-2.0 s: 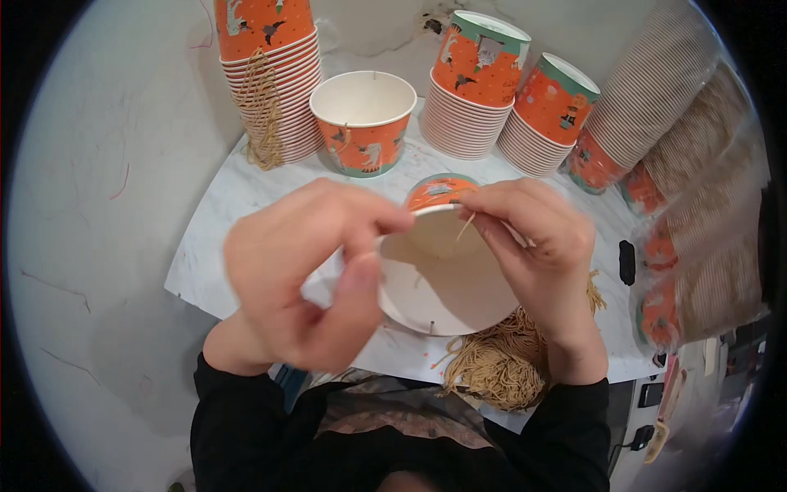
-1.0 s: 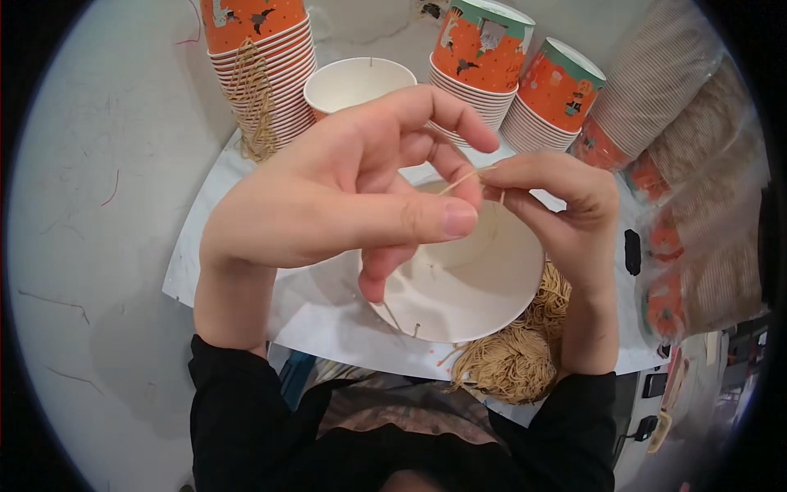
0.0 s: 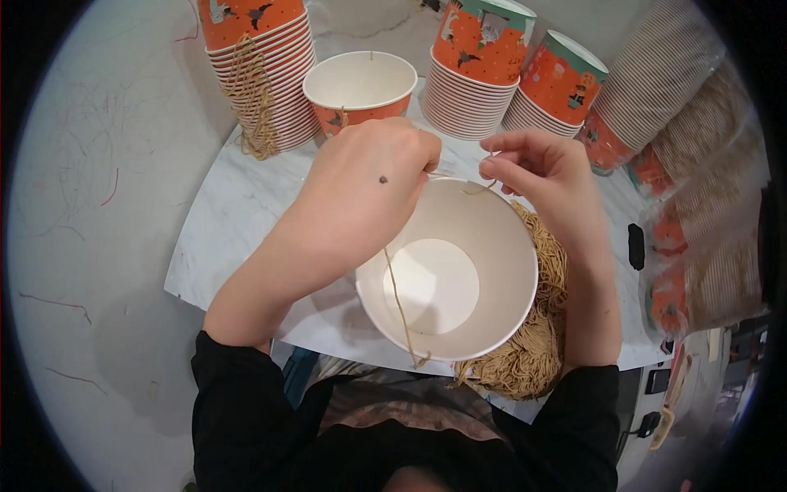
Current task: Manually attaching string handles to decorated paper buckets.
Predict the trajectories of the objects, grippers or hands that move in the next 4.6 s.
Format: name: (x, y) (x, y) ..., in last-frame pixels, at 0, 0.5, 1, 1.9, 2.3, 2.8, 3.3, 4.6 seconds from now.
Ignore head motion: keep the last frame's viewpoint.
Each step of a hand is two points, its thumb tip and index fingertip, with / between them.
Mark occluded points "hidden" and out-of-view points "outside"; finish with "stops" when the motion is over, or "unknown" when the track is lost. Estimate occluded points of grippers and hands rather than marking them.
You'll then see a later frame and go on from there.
tan string handle: (390, 258) (414, 234) (400, 233) (404, 233) (407, 231) (409, 227) (417, 228) (419, 223)
left hand: (416, 174)/(416, 163) (459, 170)/(451, 163) (454, 172)/(456, 160) (462, 165)/(453, 165) (461, 160)/(457, 160) (466, 151)/(462, 151) (461, 154)/(460, 147) (465, 144)/(459, 139)
right hand: (488, 161)/(482, 154) (481, 156)/(481, 150) (475, 161)/(479, 154) (461, 189)/(476, 181) (468, 186)/(477, 175) (473, 176)/(483, 160) (487, 165)/(489, 149) (480, 145)/(474, 144)

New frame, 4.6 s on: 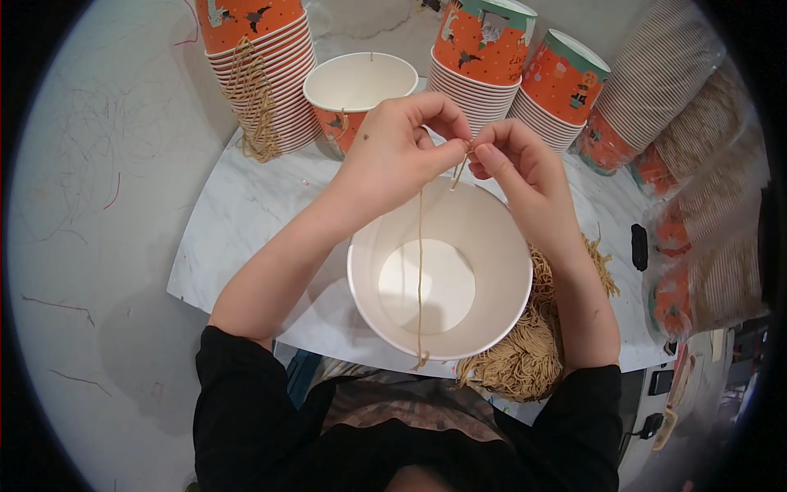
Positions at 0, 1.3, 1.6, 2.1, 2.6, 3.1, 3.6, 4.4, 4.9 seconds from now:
left hand: (466, 146)/(460, 141) (465, 151)/(457, 138) (452, 160)/(455, 157) (466, 151)/(458, 157) (453, 149)/(447, 154) (449, 141)/(441, 149) (464, 162)/(461, 160) (451, 157)/(457, 154) (436, 165)/(435, 157)
right hand: (482, 147)/(476, 146) (475, 159)/(474, 154) (479, 151)/(468, 155) (470, 159)/(470, 153) (475, 164)/(483, 156) (481, 174)/(487, 170) (475, 172)/(481, 164) (471, 173)/(476, 153) (470, 166)/(468, 162)

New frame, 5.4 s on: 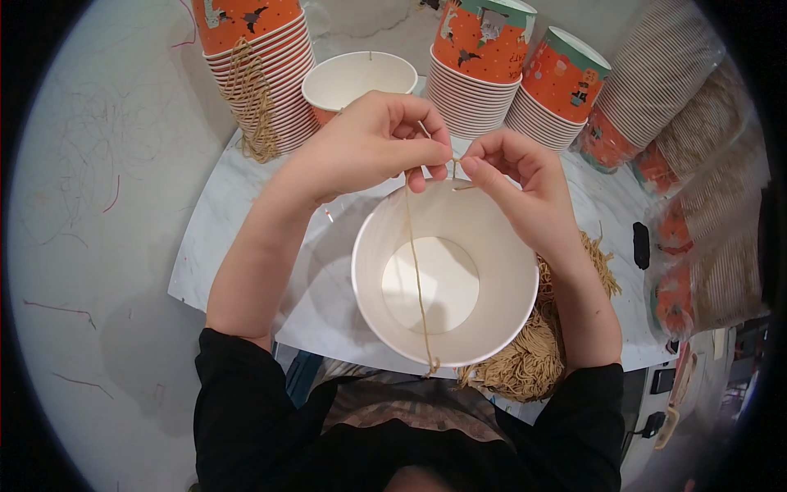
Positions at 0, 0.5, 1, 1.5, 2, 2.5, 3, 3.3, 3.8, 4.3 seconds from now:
orange decorated paper bucket: (445, 273) (444, 272) (443, 260) (452, 266) (461, 271) (453, 278) stops
tan string handle: (411, 229) (411, 227) (426, 219) (435, 223) (441, 222) (417, 251) (429, 257) stops
left hand: (452, 152)/(444, 160) (454, 142)/(450, 152) (466, 135)/(458, 127) (471, 134)/(448, 129) (438, 99)/(411, 102) (449, 186)/(439, 187) (453, 169)/(442, 178) (456, 165)/(449, 176) stops
right hand: (469, 166)/(467, 162) (470, 166)/(471, 162) (474, 150)/(460, 138) (470, 162)/(470, 156) (470, 176)/(465, 177) (463, 177)/(456, 182) (463, 179)/(461, 184) (464, 171)/(455, 176) (460, 178)/(458, 186) (460, 169)/(454, 176)

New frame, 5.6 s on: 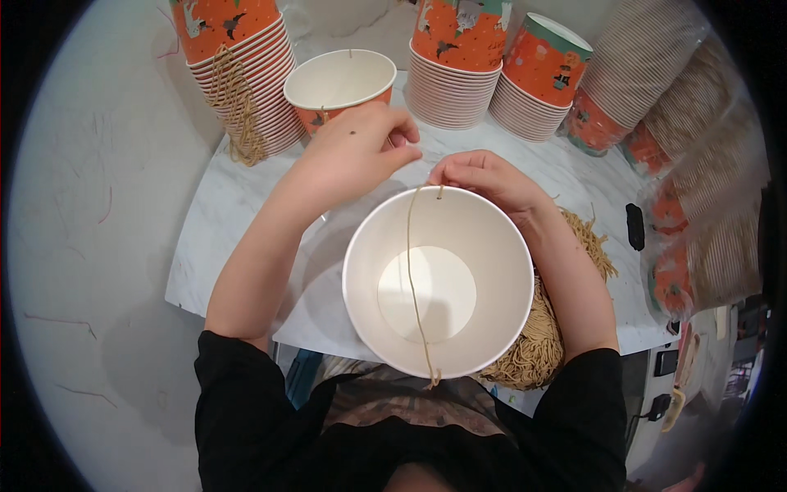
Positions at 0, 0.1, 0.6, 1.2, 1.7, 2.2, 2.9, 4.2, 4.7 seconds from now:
orange decorated paper bucket: (438, 282) (441, 281) (445, 278) (361, 176) (349, 167) (253, 177) (237, 178) (246, 171) (246, 171)
tan string handle: (411, 273) (423, 273) (411, 230) hidden hidden hidden hidden hidden hidden
orange decorated paper bucket: (341, 90) (341, 90) (341, 90) (341, 90) (341, 90) (341, 90) (341, 90) (397, 139) (418, 133)
left hand: (414, 151)/(405, 141) (436, 167)/(429, 144) (411, 370)/(437, 341) (286, 216)/(326, 196) (295, 245)/(311, 216) (201, 205)/(221, 182) (179, 184)/(197, 182) (282, 118)/(312, 106) (312, 147)/(371, 169)
right hand: (443, 166)/(430, 186) (449, 146)/(431, 170) (458, 126)/(431, 152) (445, 193)/(416, 147) (430, 179)/(408, 150) (415, 298)/(356, 243) (415, 274)/(377, 238) (409, 244)/(428, 113) (411, 210)/(468, 100)

